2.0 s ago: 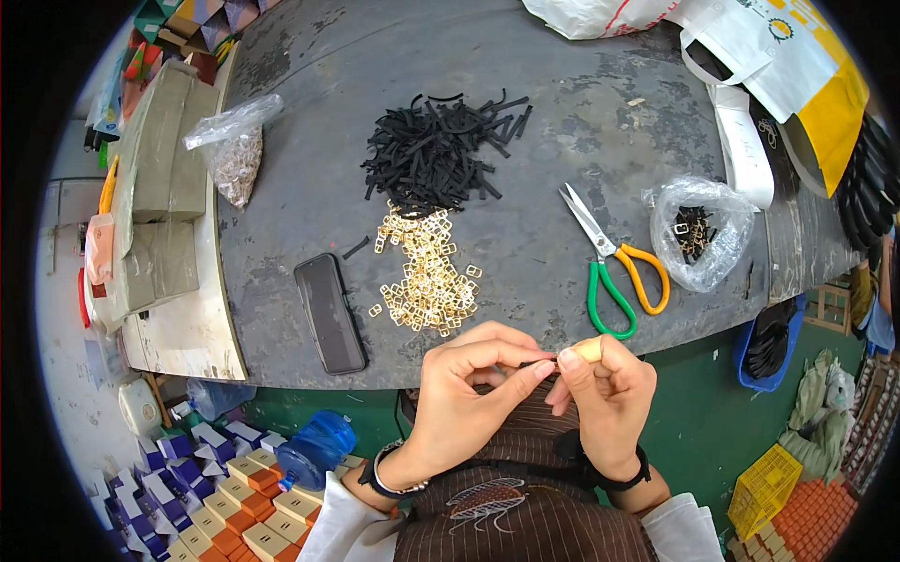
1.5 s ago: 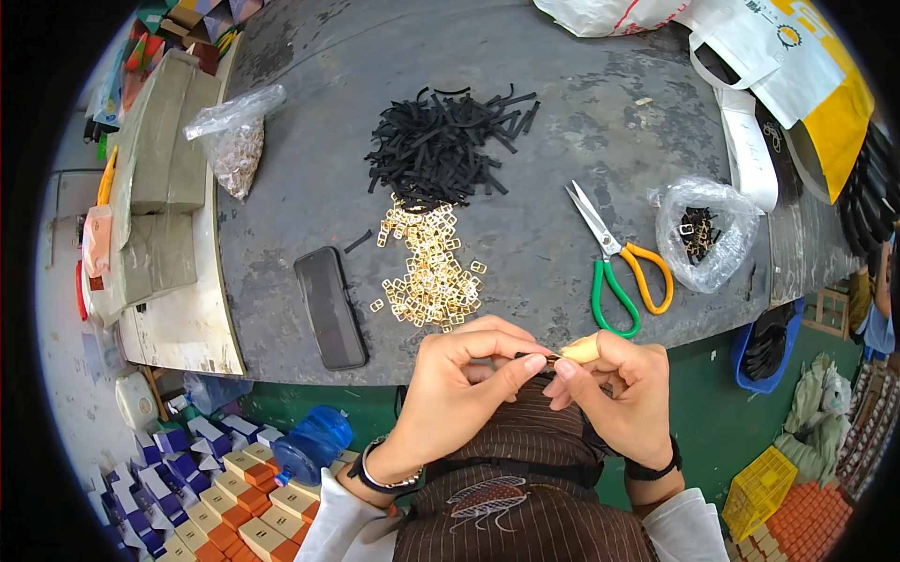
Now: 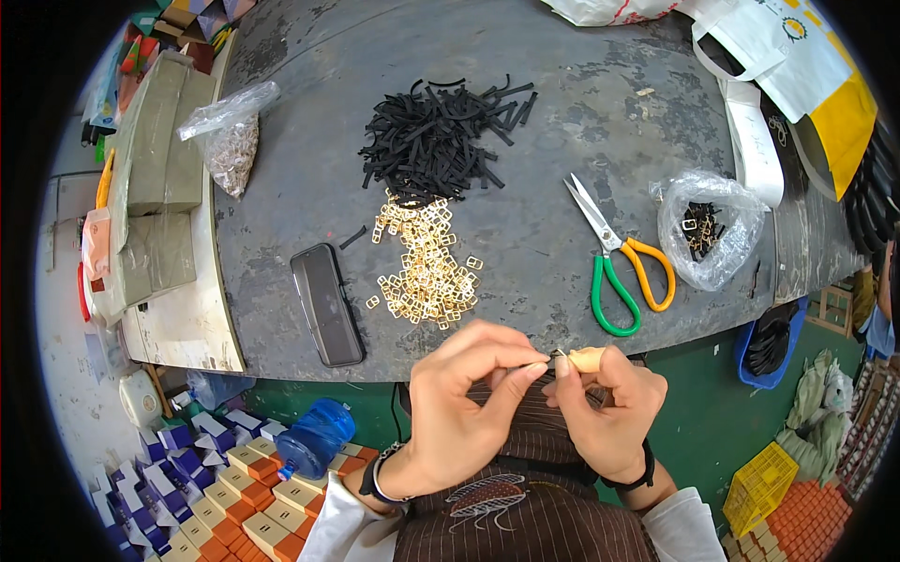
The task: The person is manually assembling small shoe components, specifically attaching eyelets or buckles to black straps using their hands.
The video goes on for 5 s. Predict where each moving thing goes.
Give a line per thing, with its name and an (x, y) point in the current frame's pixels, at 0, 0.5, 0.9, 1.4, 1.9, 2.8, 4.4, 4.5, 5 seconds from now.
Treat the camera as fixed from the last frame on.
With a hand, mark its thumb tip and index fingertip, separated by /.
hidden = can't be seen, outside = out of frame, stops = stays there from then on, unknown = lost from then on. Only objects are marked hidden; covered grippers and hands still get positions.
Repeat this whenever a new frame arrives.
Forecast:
black strap with gold buckle: (553, 358) (557, 366) (559, 380) (564, 370) (555, 350) (567, 372) hidden hidden hidden
left hand: (534, 367)/(537, 356) (538, 383)/(543, 372) (543, 399)/(543, 374) (541, 375)/(548, 366) (536, 367)/(535, 351) (546, 388)/(546, 376) (463, 301)/(455, 297) (479, 274)/(464, 268) (468, 266)/(462, 259)
right hand: (555, 367)/(570, 372) (556, 375)/(567, 382) (568, 373)/(569, 374) (573, 372)/(583, 367) (546, 394)/(551, 370) (549, 385)/(575, 327) (737, 231)/(752, 219) (706, 231)/(713, 215) (519, 191)/(529, 188)

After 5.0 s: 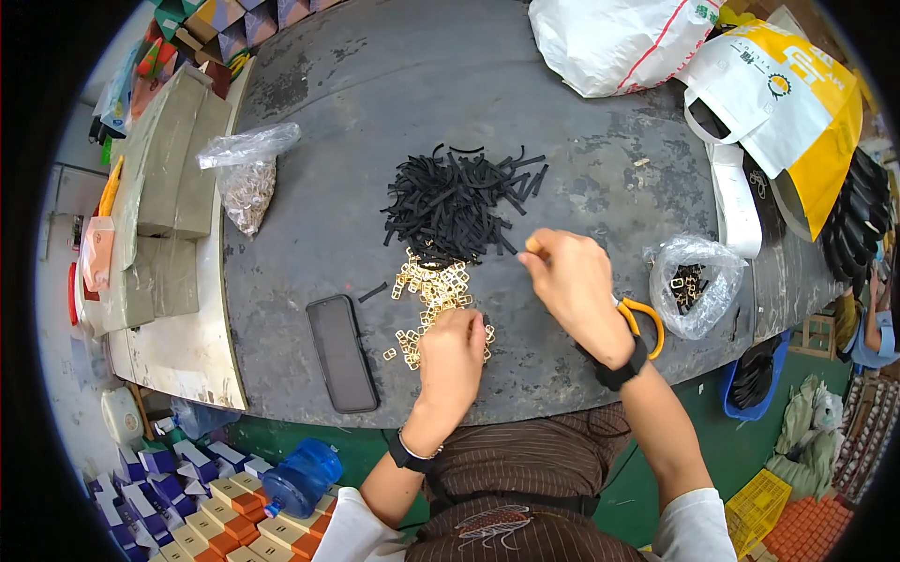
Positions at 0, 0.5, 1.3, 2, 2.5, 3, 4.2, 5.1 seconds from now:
small gold buckle: hidden (490, 350) (532, 397) (550, 417) (555, 427) (555, 422) (551, 411) (543, 404)
short black strap: hidden (535, 258) (547, 391) (546, 415) (549, 423) (541, 417) (549, 412) (548, 409)
left hand: (482, 323)/(476, 316) (467, 345)/(487, 342) (518, 394)/(529, 384) (542, 429)/(546, 399) (546, 437)/(552, 407) (542, 431)/(548, 406) (537, 415)/(549, 392) (533, 397)/(531, 397)
right hand: (532, 257)/(540, 255) (554, 268)/(552, 261) (561, 399)/(552, 388) (563, 415)/(555, 405) (563, 422)/(556, 409) (563, 426)/(557, 413) (566, 411)/(560, 402) (571, 412)/(550, 392)

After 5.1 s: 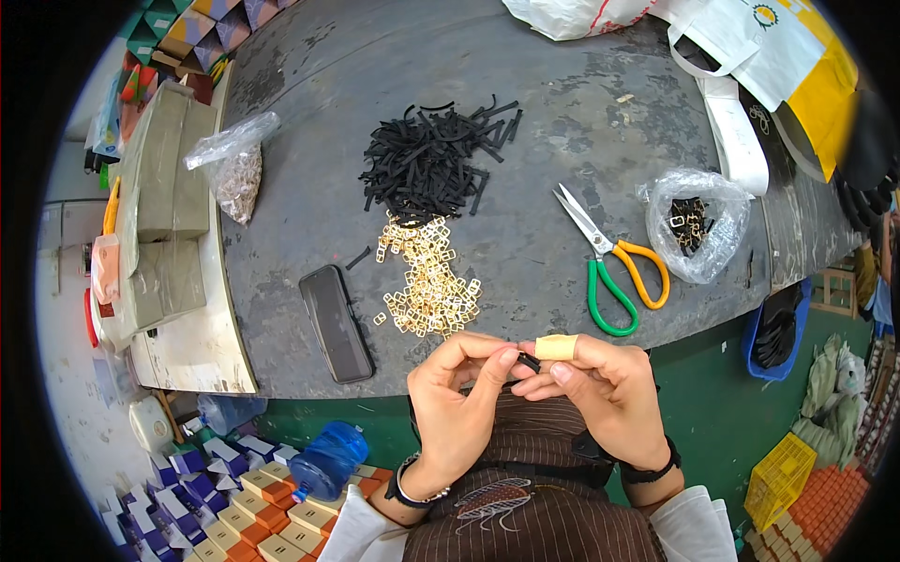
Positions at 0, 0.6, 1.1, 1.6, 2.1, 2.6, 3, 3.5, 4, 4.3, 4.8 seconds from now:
short black strap: (529, 362) (531, 371) (535, 362) (535, 367) (529, 373) (526, 377) (518, 373) (512, 368) (512, 362) stops
left hand: (511, 349)/(511, 349) (512, 358)/(515, 357) (511, 361)/(516, 356) (516, 367)/(518, 359) (515, 365)/(521, 361) (515, 366)/(522, 359) (522, 378)/(536, 361) (518, 372)/(533, 363) (518, 373)/(526, 358) (517, 369)/(523, 353) (510, 362)/(519, 350)
right hand: (555, 365)/(530, 343) (542, 375)/(532, 354) (531, 378)/(546, 351) (534, 378)/(550, 377) (542, 377)/(547, 371) (533, 379)/(535, 361) (537, 368)/(538, 365) (539, 369)/(537, 364) (538, 367)/(539, 363) (536, 363)/(528, 356) (535, 362)/(539, 369)

